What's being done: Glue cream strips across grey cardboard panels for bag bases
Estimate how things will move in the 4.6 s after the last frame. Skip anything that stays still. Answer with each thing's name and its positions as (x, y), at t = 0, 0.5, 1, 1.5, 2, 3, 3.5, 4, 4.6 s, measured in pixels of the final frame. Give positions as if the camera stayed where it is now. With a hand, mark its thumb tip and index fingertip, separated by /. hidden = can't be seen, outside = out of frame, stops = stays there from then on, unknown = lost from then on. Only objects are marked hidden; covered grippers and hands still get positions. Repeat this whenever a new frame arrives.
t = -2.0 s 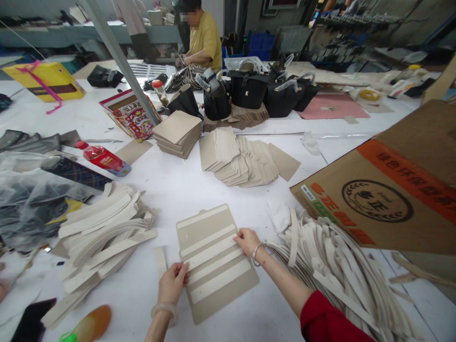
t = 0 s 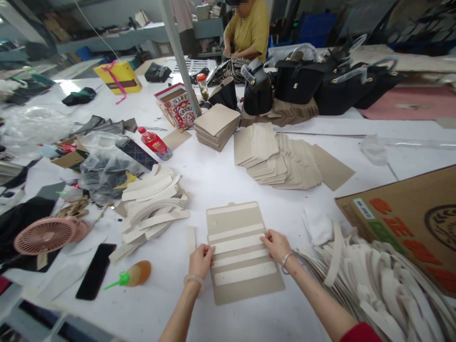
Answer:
left hand: (214, 247)/(213, 254) (214, 248)/(213, 254) (214, 248)/(213, 254) (213, 249)/(212, 250) (212, 262)/(223, 251) (213, 266)/(223, 251) (213, 266)/(223, 251) (213, 266)/(223, 251) (215, 266)/(228, 251)
right hand: (263, 236)/(267, 244) (263, 236)/(267, 243) (263, 236)/(267, 244) (264, 237)/(267, 243) (264, 237)/(262, 238) (264, 244)/(259, 235) (264, 244)/(260, 236) (263, 242)/(260, 236) (260, 242)/(257, 240)

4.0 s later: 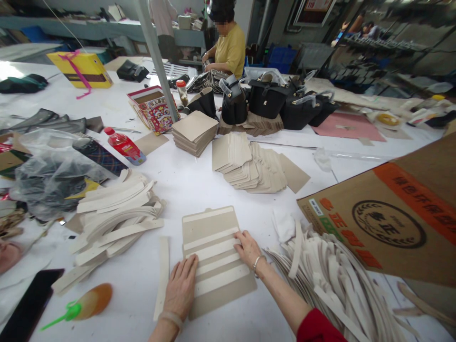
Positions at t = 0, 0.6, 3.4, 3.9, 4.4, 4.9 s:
cream strip: (163, 273) (163, 273) (210, 247) (210, 227) stops
right hand: (238, 245)/(234, 239) (234, 245)/(232, 244) (239, 240)/(241, 245) (236, 220)/(236, 223) stops

